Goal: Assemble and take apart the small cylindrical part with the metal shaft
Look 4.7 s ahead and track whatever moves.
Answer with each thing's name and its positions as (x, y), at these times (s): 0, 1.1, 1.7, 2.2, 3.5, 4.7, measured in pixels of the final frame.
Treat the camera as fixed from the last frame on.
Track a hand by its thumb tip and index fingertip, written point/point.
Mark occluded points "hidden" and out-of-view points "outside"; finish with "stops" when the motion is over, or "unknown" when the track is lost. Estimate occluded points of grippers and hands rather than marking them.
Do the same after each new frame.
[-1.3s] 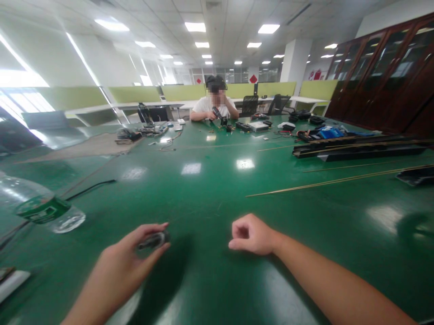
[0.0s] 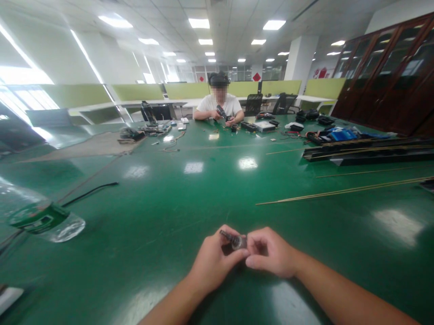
left hand: (247, 251)/(241, 243) (238, 245)/(239, 232) (242, 244)/(242, 228) (244, 249)/(242, 238) (245, 248)/(242, 237) (237, 239)/(237, 229)
right hand: (245, 266)/(258, 261) (245, 262)/(256, 260) (246, 249)/(247, 239) (251, 248)/(243, 240) (246, 246)/(244, 246) (245, 236)/(246, 239)

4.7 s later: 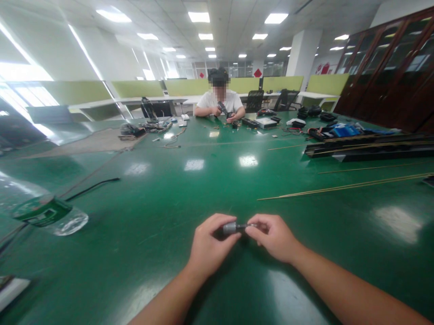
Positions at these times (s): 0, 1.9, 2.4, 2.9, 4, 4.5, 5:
small cylindrical part with metal shaft: (232, 228) (180, 259) (127, 301) outside hidden hidden hidden
left hand: (238, 233)/(238, 223) (202, 262)/(194, 243) unknown
right hand: (246, 230)/(247, 232) (257, 207)/(258, 226) (253, 211)/(257, 231) (242, 240)/(252, 249) (239, 255)/(244, 252) (240, 258)/(243, 253) (241, 260)/(247, 256)

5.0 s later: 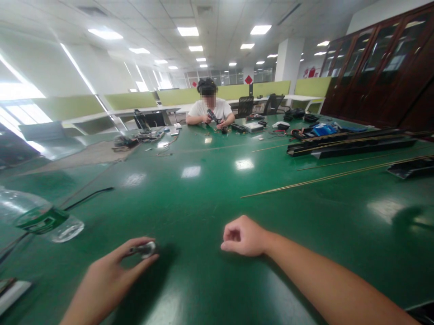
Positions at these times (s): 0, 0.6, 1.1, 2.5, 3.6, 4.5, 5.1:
left hand: (160, 249)/(155, 240) (217, 231)/(219, 221) (218, 232)/(221, 224) (224, 235)/(224, 226) (220, 231)/(217, 226) (222, 234)/(221, 226) (223, 236)/(222, 227)
right hand: (221, 250)/(228, 246) (226, 249)/(228, 240) (226, 250)/(229, 244) (226, 250)/(232, 244) (223, 243)/(224, 231) (225, 236)/(222, 231) (226, 235)/(224, 234)

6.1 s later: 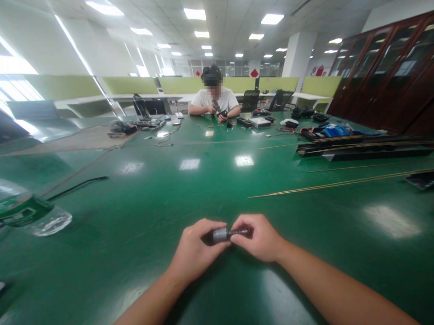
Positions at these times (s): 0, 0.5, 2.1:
small cylindrical part with metal shaft: (221, 235) (220, 234) (195, 212)
left hand: (229, 240)/(227, 230) (227, 240)/(226, 228) (204, 208)/(202, 208)

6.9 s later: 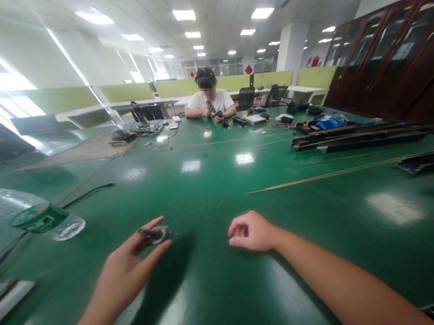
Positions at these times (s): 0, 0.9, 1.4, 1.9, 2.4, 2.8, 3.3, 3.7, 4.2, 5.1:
small cylindrical part with metal shaft: (158, 236) (223, 223) (222, 224) (223, 228) stops
left hand: (166, 241)/(162, 223) (226, 230)/(227, 215) (227, 232)/(227, 213) (228, 231)/(228, 224) stops
right hand: (229, 246)/(230, 240) (233, 232)/(229, 215) (233, 232)/(231, 221) (235, 235)/(231, 224) (234, 235)/(230, 224) (234, 234)/(230, 227) (236, 233)/(232, 229) stops

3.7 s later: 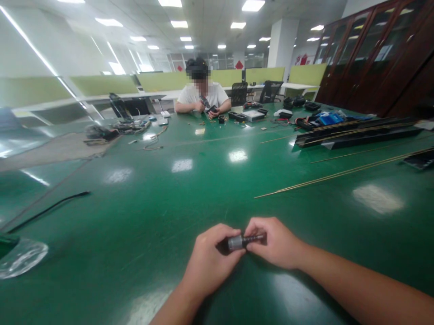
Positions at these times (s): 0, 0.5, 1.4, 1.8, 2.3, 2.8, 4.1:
small cylindrical part with metal shaft: (236, 243) (236, 242) (235, 243) (235, 242) (234, 242) (232, 239) (228, 235)
left hand: (242, 248)/(241, 238) (242, 248)/(241, 238) (242, 247)/(242, 237) (241, 246)/(241, 235) (239, 247)/(240, 236) (237, 247)/(237, 234) (233, 242)/(233, 229)

